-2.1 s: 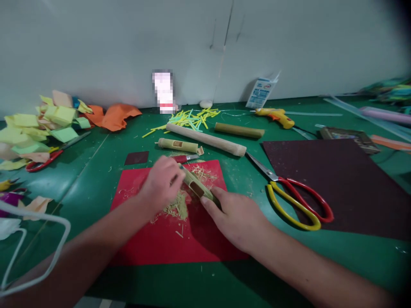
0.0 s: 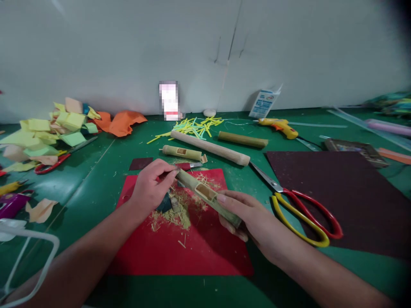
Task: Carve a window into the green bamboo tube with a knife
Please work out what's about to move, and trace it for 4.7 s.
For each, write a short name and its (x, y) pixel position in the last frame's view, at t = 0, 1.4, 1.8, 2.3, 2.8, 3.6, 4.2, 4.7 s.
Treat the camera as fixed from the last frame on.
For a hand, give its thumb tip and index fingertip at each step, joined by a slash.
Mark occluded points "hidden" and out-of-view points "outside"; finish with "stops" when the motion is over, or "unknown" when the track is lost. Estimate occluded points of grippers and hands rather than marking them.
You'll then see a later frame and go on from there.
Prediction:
small dark blue-green sandpaper piece: (176, 170) (178, 180) (181, 179) (180, 183) (181, 184) (186, 186) (189, 186) (180, 180)
left hand: (176, 172)/(178, 174) (176, 179)/(180, 177) (176, 184)/(183, 182) (176, 187)/(183, 187) (179, 189)/(185, 188) (182, 190)/(188, 189) (185, 190)/(191, 190) (177, 182)/(185, 177)
right hand: (215, 191)/(211, 204) (230, 198)/(222, 194) (218, 201)/(220, 197) (221, 203)/(218, 194) (220, 202)/(218, 193) (220, 202)/(220, 199) stops

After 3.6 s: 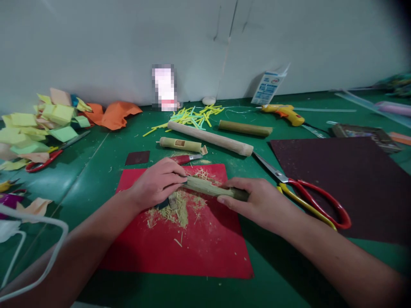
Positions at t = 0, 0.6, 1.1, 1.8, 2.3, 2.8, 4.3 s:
green bamboo tube with a cut window: (215, 190) (215, 190) (211, 190) (208, 191) (209, 188) (207, 188) (208, 197)
small dark blue-green sandpaper piece: (185, 180) (188, 180) (178, 174) (176, 166) (175, 165) (174, 165) (180, 176)
left hand: (180, 185)/(186, 183) (184, 184)/(190, 184) (175, 176)/(183, 171) (176, 171)/(181, 167) (174, 170)/(178, 166) (174, 169)/(178, 167) (181, 177)/(180, 178)
right hand: (222, 196)/(221, 192) (221, 196)/(222, 193) (223, 197)/(220, 194) (215, 207)/(208, 203) (220, 197)/(211, 190) (219, 196)/(216, 189) (213, 207)/(203, 189)

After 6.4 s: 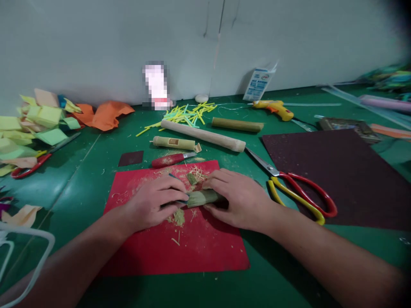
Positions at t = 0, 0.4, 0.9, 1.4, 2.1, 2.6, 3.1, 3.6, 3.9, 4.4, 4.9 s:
small dark blue-green sandpaper piece: (185, 199) (188, 200) (179, 188) (188, 204) (190, 203) (190, 202) (189, 202) (197, 201) (197, 200) (193, 202) (189, 205)
left hand: (182, 203)/(191, 201) (181, 201)/(187, 199) (179, 189)/(176, 182) (178, 207)/(187, 210) (180, 206)/(191, 207) (181, 211)/(192, 206) (184, 207)/(194, 207) (190, 209)/(197, 208) stops

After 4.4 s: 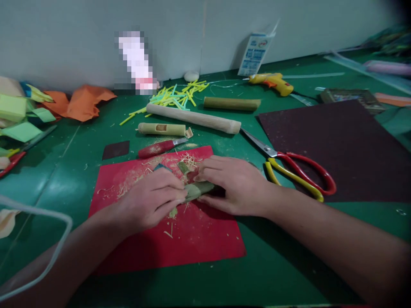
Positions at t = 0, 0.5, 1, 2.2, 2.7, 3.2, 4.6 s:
left hand: (183, 200)/(190, 199) (181, 199)/(189, 199) (184, 199)/(190, 199) (183, 202)/(188, 205) (184, 200)/(188, 203) (184, 202)/(190, 205) (188, 206)/(190, 209)
right hand: (204, 197)/(200, 186) (203, 196)/(200, 186) (204, 196)/(197, 183) (198, 200)/(202, 189) stops

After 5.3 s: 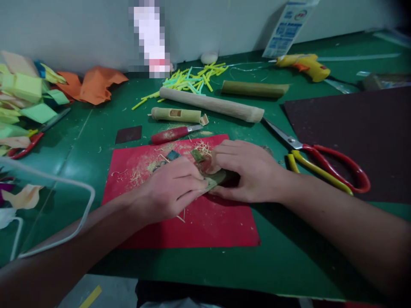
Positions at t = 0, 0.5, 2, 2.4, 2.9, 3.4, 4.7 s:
small dark blue-green sandpaper piece: hidden (192, 185) hidden hidden (191, 198) hidden hidden
left hand: (200, 191)/(203, 195) (187, 194)/(194, 196) (196, 196)/(199, 202) (198, 197)/(200, 202) (191, 204)/(196, 205) stops

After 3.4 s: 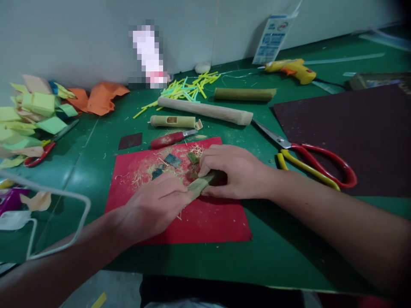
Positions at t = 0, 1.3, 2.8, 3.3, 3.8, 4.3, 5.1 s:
left hand: (188, 199)/(192, 204) (187, 199)/(190, 205) (182, 198)/(187, 203) (188, 194)/(190, 201) (174, 202)/(184, 203) (173, 208)/(183, 208) (176, 204)/(183, 208)
right hand: (205, 191)/(206, 180) (204, 190)/(205, 179) (204, 190)/(203, 178) (204, 189)/(204, 178) (203, 189)/(198, 178) (206, 192)/(200, 183) (207, 194)/(201, 186)

